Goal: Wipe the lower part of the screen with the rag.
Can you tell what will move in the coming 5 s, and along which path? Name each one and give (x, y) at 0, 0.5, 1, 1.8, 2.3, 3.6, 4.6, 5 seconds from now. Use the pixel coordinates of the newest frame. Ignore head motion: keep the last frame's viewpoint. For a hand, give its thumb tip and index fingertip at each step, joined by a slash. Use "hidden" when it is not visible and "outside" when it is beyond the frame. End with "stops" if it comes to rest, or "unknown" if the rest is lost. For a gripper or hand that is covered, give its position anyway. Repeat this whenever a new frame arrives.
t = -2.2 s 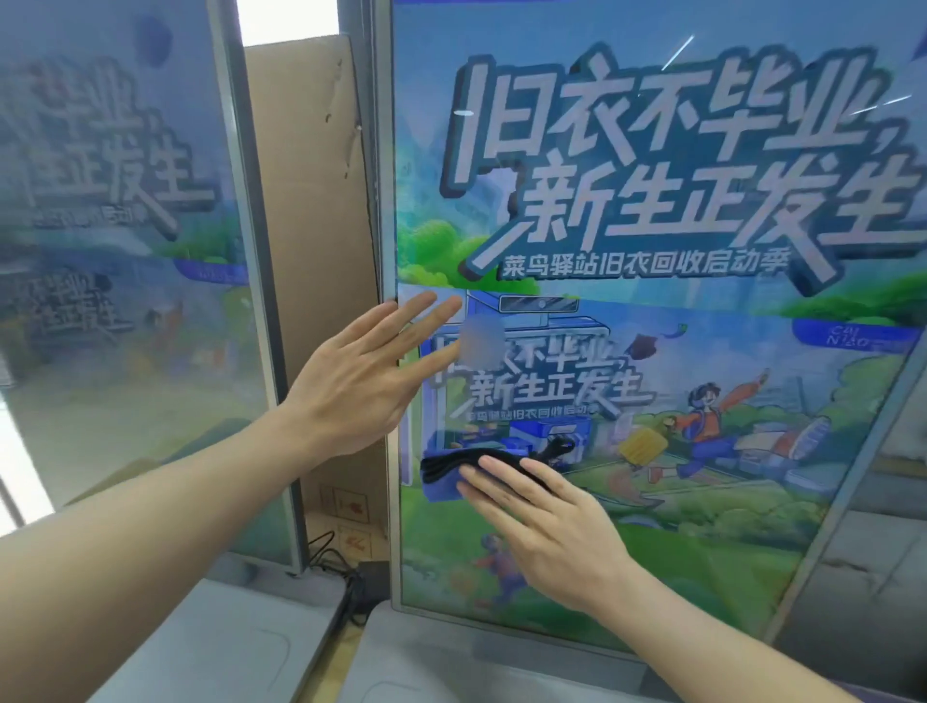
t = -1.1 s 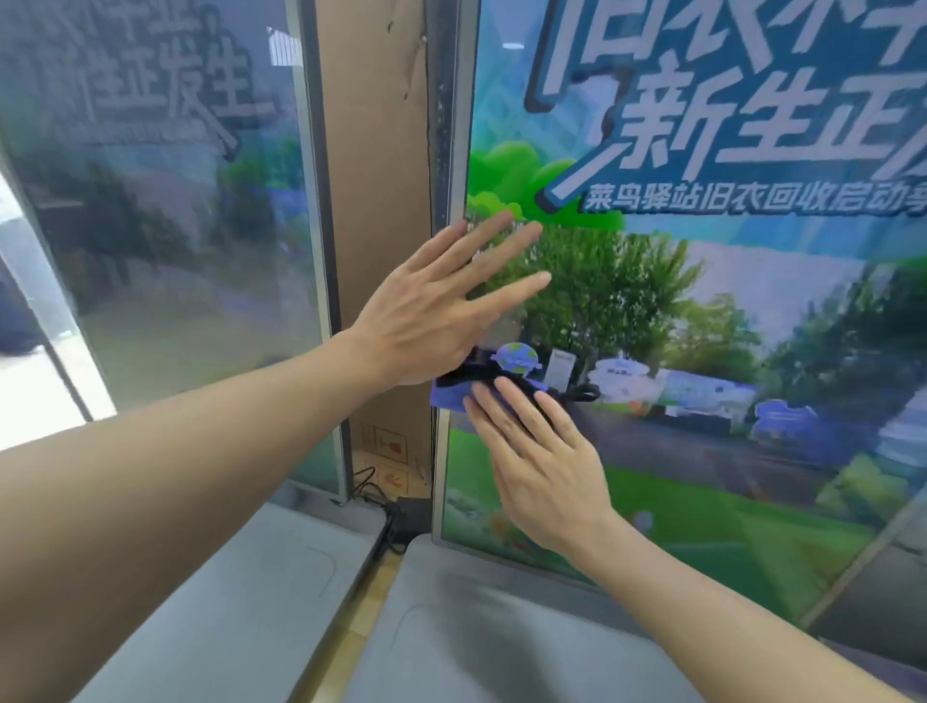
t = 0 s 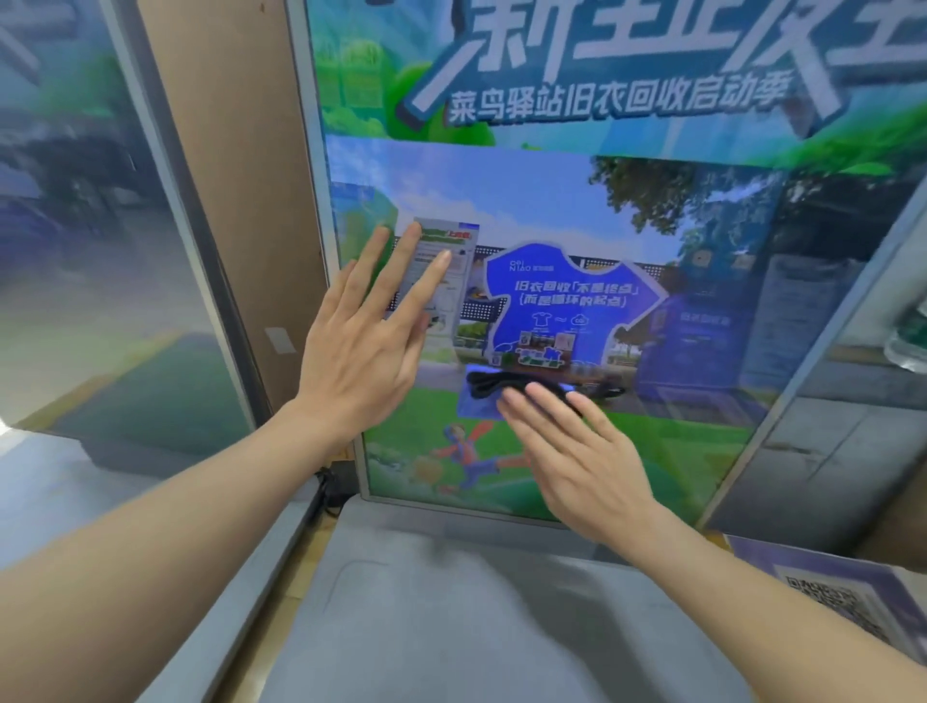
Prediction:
blue rag with black trim: (524, 393) (515, 420) (599, 332) (658, 380) (734, 379) (604, 465) (551, 431) (517, 417)
left hand: (419, 310)/(433, 248) (452, 355)/(469, 294) (488, 369)/(515, 303) (540, 393)/(565, 337) (544, 396)/(562, 338) (526, 397)/(535, 346) (422, 359)/(427, 312) (402, 356)/(409, 305)
right hand: (541, 443)/(513, 390) (547, 468)/(508, 424) (596, 390)/(593, 330) (662, 432)/(651, 382) (736, 423)/(732, 376) (616, 496)/(594, 463) (562, 460)/(543, 425) (519, 461)/(507, 420)

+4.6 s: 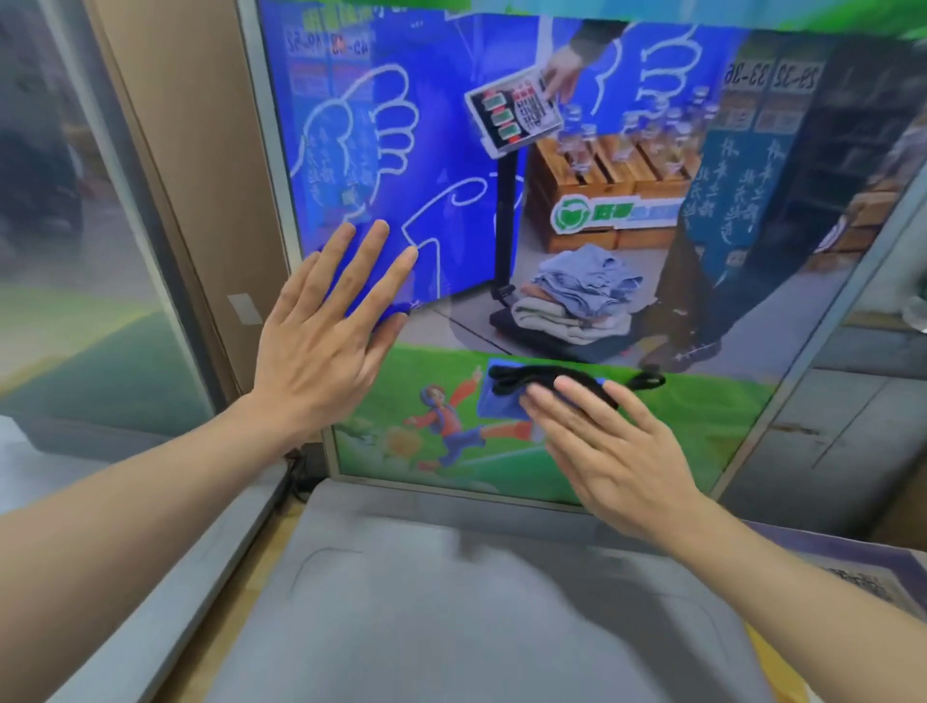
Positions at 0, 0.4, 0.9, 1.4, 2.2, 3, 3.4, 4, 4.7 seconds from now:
blue rag with black trim: (545, 393) (506, 378) (473, 351) (402, 418) (385, 466) (454, 468) (500, 425) (571, 405) (631, 445)
left hand: (394, 305)/(398, 243) (370, 301)/(375, 235) (352, 293)/(363, 228) (350, 294)/(362, 228) (343, 268)/(362, 206) (389, 370)/(408, 316) (405, 382)/(423, 327) (446, 397)/(467, 338) (482, 408)/(517, 352)
right hand: (558, 427)/(535, 385) (508, 430)/(494, 380) (484, 401)/(460, 347) (425, 458)/(388, 412) (430, 510)/(378, 467) (491, 504)/(452, 462) (510, 468)/(489, 421) (580, 450)/(567, 401) (636, 485)/(624, 439)

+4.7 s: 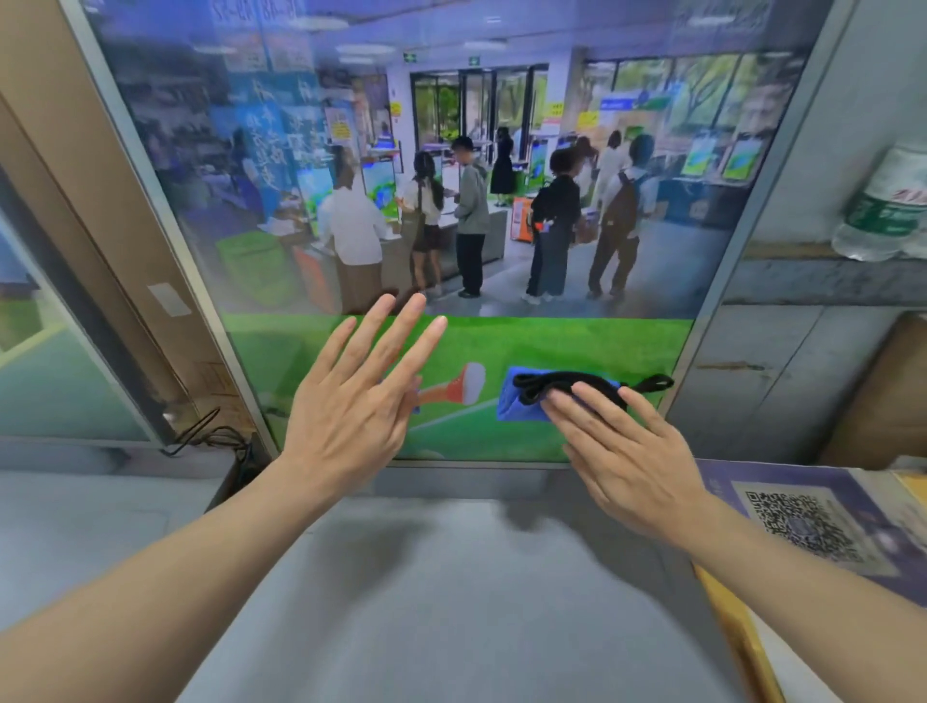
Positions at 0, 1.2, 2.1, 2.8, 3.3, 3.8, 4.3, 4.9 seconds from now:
blue rag with black trim: (563, 396) (602, 435) (571, 467) (510, 460) (475, 427) (439, 460) (387, 462) (338, 449)
left hand: (406, 374)/(430, 312) (439, 387)/(442, 330) (414, 394)/(426, 346) (416, 394)/(432, 352) (358, 373)/(357, 324) (328, 376)/(321, 325) (314, 370)/(311, 322) (283, 366)/(286, 317)
right hand: (573, 435)/(554, 391) (605, 473)/(593, 432) (577, 503)/(561, 462) (519, 496)/(501, 455) (479, 466)/(465, 422) (449, 493)/(431, 448) (391, 504)/(379, 456) (341, 488)/(328, 441)

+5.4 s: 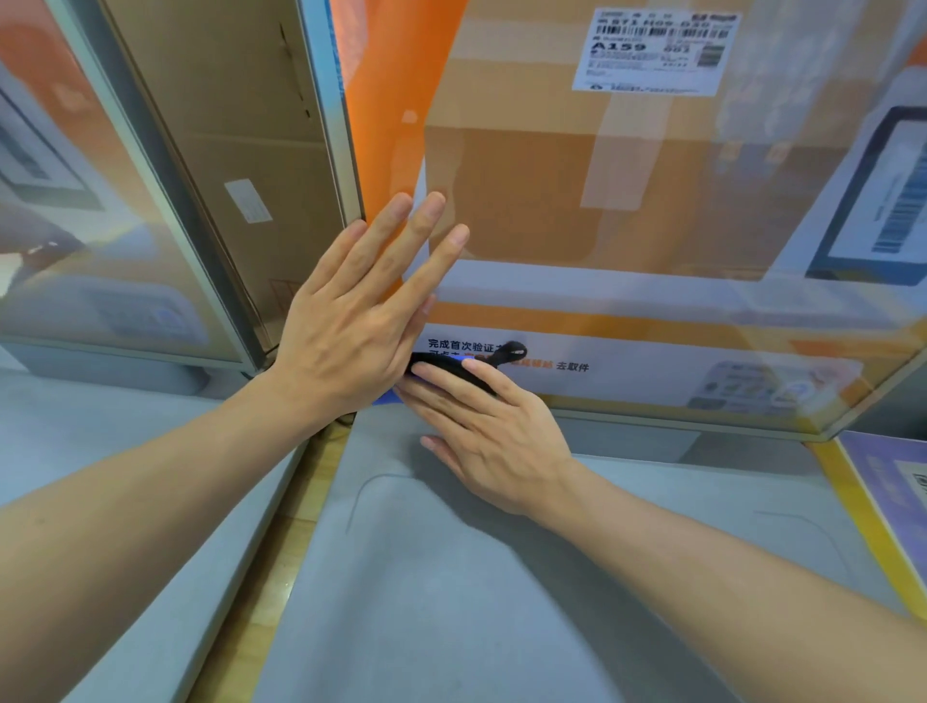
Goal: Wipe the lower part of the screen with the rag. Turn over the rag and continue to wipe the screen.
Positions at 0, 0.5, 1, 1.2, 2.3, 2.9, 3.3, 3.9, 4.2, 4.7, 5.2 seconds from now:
blue rag with black trim: (432, 374) (446, 399) (466, 319) (494, 232) hidden hidden hidden hidden hidden hidden hidden
left hand: (418, 281)/(445, 213) (409, 299)/(438, 231) (450, 349)/(429, 315) (446, 279)/(436, 239) unknown
right hand: (432, 418)/(412, 366) (489, 433)/(444, 420) (564, 333)/(509, 287) (595, 219)/(542, 173) unknown

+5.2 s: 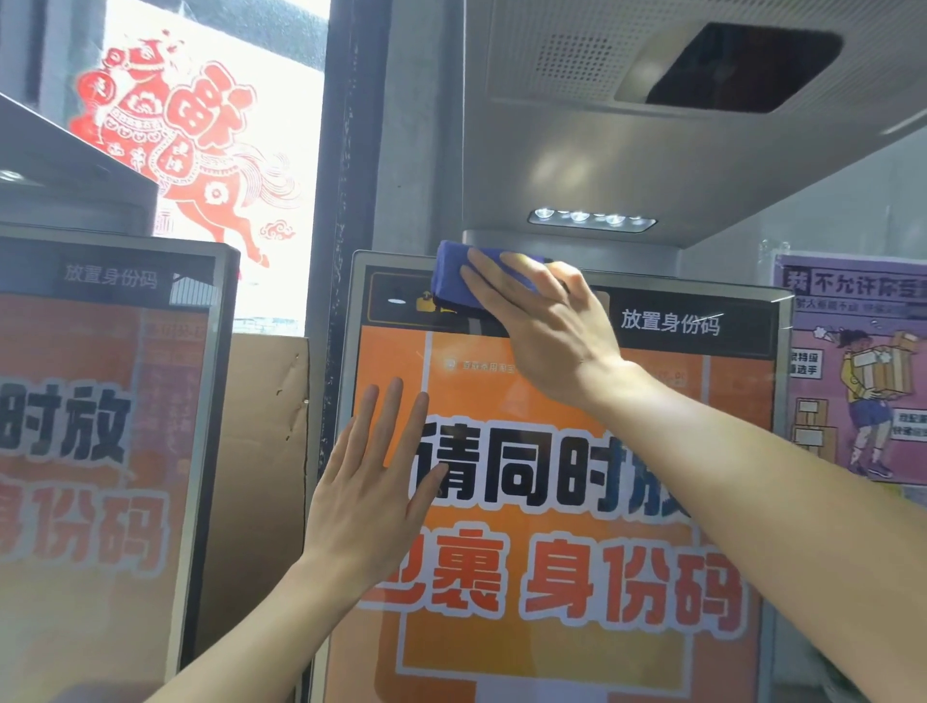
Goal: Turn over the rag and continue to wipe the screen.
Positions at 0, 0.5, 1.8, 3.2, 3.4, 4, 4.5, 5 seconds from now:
blue rag with black trim: (490, 281) (489, 342) (579, 303) (684, 296) (665, 332) (736, 299) (725, 435) (696, 368)
left hand: (443, 465)/(414, 389) (445, 466)/(415, 388) (473, 465)/(450, 390) (568, 494)/(534, 423) (569, 493)/(535, 421) (583, 489)/(533, 423) (567, 492)/(531, 424) (565, 494)/(533, 425)
right hand: (533, 316)/(483, 270) (532, 366)/(479, 331) (611, 344)/(566, 295) (703, 339)/(676, 281) (685, 373)/(656, 322) (750, 343)/(725, 288) (754, 470)/(715, 422) (716, 405)/(691, 352)

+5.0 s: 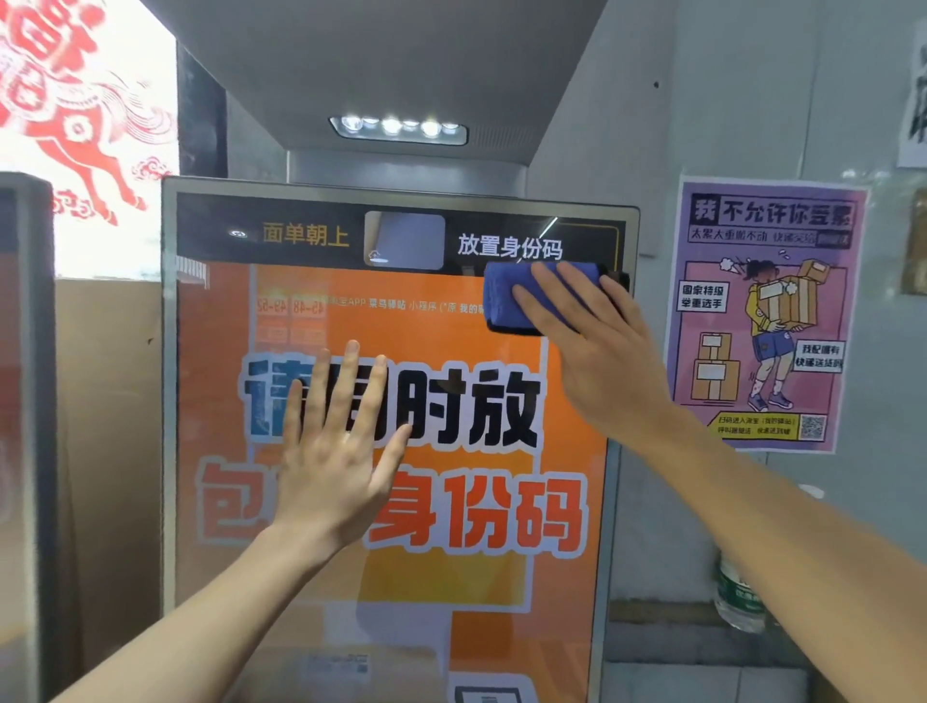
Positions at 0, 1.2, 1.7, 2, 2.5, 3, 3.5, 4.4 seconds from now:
blue rag with black trim: (545, 297) (436, 281) (374, 283) (357, 256) (329, 280) (223, 312) (220, 277) (275, 356)
left hand: (403, 428)/(376, 361) (289, 433)/(278, 364) (276, 439)/(273, 372) (246, 450)/(244, 384) (251, 456)/(246, 389) (245, 480)/(241, 416) (250, 516)/(240, 447) (251, 556)/(245, 489)
right hand: (569, 335)/(533, 280) (469, 333)/(422, 271) (421, 323)/(362, 266) (390, 316)/(345, 243) (377, 330)/(310, 265) (276, 353)/(213, 307) (277, 322)/(201, 265) (315, 406)/(256, 345)

